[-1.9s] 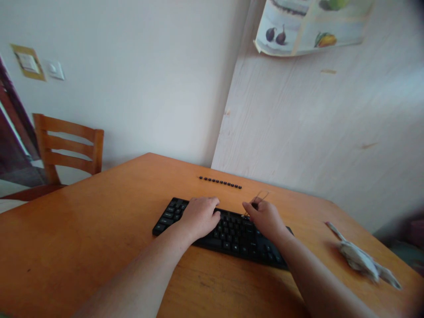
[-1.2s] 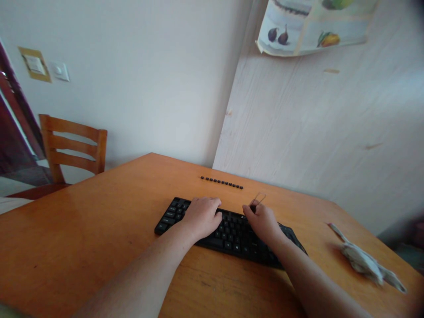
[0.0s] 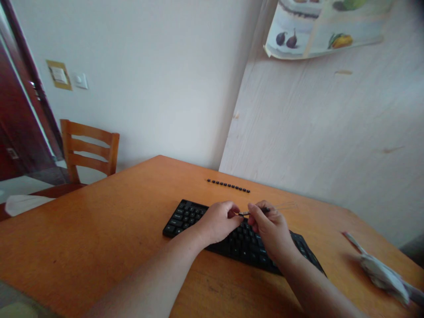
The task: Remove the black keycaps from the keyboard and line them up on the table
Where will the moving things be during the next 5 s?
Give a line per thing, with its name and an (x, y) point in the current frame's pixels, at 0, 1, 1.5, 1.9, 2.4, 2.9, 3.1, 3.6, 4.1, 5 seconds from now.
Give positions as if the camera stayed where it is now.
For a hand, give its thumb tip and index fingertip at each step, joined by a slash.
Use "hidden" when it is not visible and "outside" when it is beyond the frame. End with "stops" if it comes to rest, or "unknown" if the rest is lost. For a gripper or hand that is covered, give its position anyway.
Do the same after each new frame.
wire keycap puller with black handle: (264, 210) (259, 216) (255, 217) (269, 191) (264, 191) (259, 192) (259, 192) (261, 190) (281, 188) (273, 213)
black keycap: (237, 214) (238, 210) (240, 209) (257, 187) (257, 191) (252, 191) stops
left hand: (242, 218)/(241, 215) (240, 215)/(242, 215) (240, 213)/(244, 211) (230, 210)/(230, 209) (227, 213)/(226, 214) stops
right hand: (251, 205)/(254, 216) (245, 211)/(242, 206) (244, 214)/(241, 212) (259, 192)/(258, 192) (259, 195)/(258, 195) (255, 195)/(253, 194) (256, 195)/(253, 194) (256, 193)/(254, 191) (270, 190)/(265, 193) (260, 210)/(264, 219)

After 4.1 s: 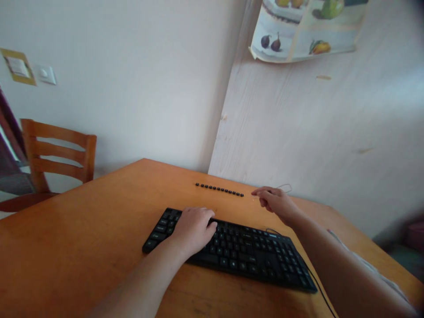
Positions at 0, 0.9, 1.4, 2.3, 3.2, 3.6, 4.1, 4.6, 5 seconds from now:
wire keycap puller with black handle: (269, 192) (262, 218) (257, 220) (261, 219) (268, 216) (259, 223) (253, 230) (247, 232) (269, 202)
black keycap: hidden hidden hidden hidden (244, 226) (228, 231) (224, 225) (230, 226) (256, 201)
left hand: (216, 223)/(215, 223) (217, 224)/(214, 224) (217, 225)/(214, 224) (217, 225)/(214, 225) (219, 224)/(217, 224) (237, 228)/(235, 225) (230, 224)/(232, 219) (232, 222)/(237, 220) (218, 211)/(217, 208)
right hand: (259, 194)/(254, 196) (250, 215)/(254, 225) (247, 219)/(252, 227) (251, 218)/(255, 229) (256, 210)/(260, 223) (246, 217)/(248, 229) (239, 225)/(235, 218) (237, 227)/(232, 222) (258, 204)/(257, 204)

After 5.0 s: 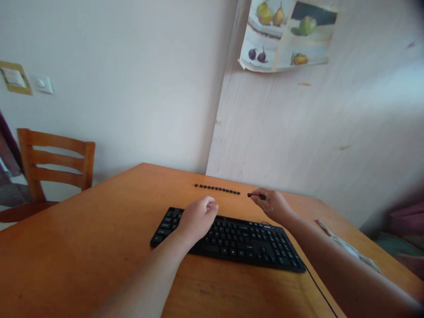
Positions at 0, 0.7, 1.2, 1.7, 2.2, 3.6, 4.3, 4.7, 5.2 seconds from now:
wire keycap puller with black handle: (262, 197) (251, 192) (248, 193) (250, 192) (272, 192) (263, 213) (260, 214) stops
left hand: (217, 206)/(216, 205) (214, 213)/(211, 213) (214, 214)/(212, 213) (214, 215)/(212, 214) (216, 215)/(212, 214) (218, 218)/(212, 218) (218, 219)/(212, 219) (220, 218)/(212, 219) (235, 223)/(223, 220)
right hand: (253, 199)/(251, 200) (248, 195)/(246, 196) (246, 195)/(244, 196) (246, 195)/(245, 194) (261, 191)/(257, 194) (254, 211)/(257, 219) (252, 212)/(256, 221) stops

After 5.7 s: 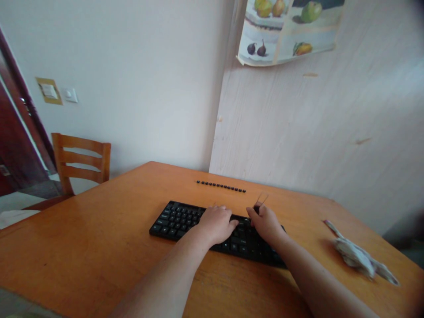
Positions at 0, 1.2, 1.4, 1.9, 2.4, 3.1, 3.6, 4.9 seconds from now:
wire keycap puller with black handle: (257, 208) (263, 209) (261, 209) (261, 209) (253, 218) (271, 197) (260, 192) (276, 194)
black keycap: hidden (245, 213) (241, 212) (238, 214) (240, 212) (261, 197) (253, 192) (250, 192)
left hand: (239, 222)/(230, 221) (240, 222)/(235, 218) (242, 215)/(241, 213) (238, 216)/(239, 215) (238, 215)/(237, 210) (235, 220)/(236, 218) stops
right hand: (249, 209)/(252, 216) (253, 205)/(255, 216) (249, 206)/(252, 215) (250, 205)/(248, 209) (243, 218)/(239, 216) (265, 199)/(263, 200) (257, 194)/(255, 195) (265, 197)/(264, 197)

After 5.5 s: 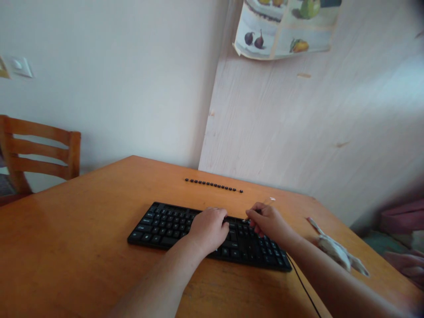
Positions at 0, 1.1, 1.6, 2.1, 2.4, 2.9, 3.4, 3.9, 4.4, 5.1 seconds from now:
wire keycap puller with black handle: (259, 211) (253, 212) (259, 212) (260, 209) (254, 209) (251, 214) (245, 220) (245, 217) (256, 193) (251, 193)
black keycap: hidden hidden hidden (235, 215) (229, 214) (230, 212) (230, 214) (230, 209) (248, 192) (246, 191)
left hand: (227, 223)/(227, 222) (227, 225)/(226, 225) (227, 225)/(226, 225) (233, 224)/(233, 216) (235, 219)/(235, 219) (234, 217)/(235, 215) (235, 216)/(241, 214) (233, 213)/(236, 211) (221, 215)/(221, 212) (221, 218)/(218, 222)
right hand: (247, 212)/(251, 217) (246, 215)/(248, 221) (249, 214)/(251, 221) (248, 206)/(252, 217) (243, 205)/(245, 217) (241, 212)/(236, 207) (236, 219)/(230, 213) (236, 214)/(232, 210) (251, 194)/(250, 196) (248, 194)/(247, 194)

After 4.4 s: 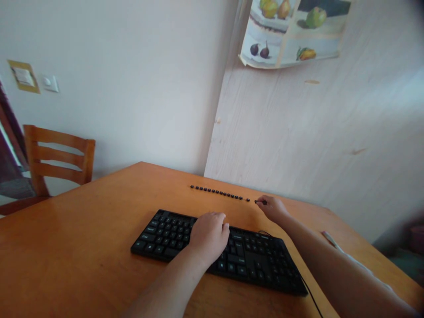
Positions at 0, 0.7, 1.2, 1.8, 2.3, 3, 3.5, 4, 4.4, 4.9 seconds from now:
wire keycap puller with black handle: (264, 202) (259, 202) (261, 200) (277, 216) (271, 224) (269, 223) (272, 224) (281, 220) (267, 220) (268, 220)
black keycap: hidden hidden hidden hidden hidden hidden hidden (259, 226) (242, 223) (238, 225)
left hand: (227, 226)/(227, 222) (227, 229)/(223, 233) (227, 229)/(223, 233) (227, 230)/(223, 233) (227, 231)/(223, 233) (228, 232)/(224, 234) (228, 232)/(224, 233) (229, 232)/(225, 232) (244, 229)/(242, 220) (238, 228)/(237, 223)
right hand: (259, 203)/(258, 205) (255, 203)/(254, 203) (255, 202)/(255, 200) (263, 215)/(266, 221) (260, 226)/(264, 231) (260, 227)/(263, 230) (261, 227)/(265, 233) (266, 217)/(273, 226) (251, 216)/(257, 227) (252, 214)/(248, 210)

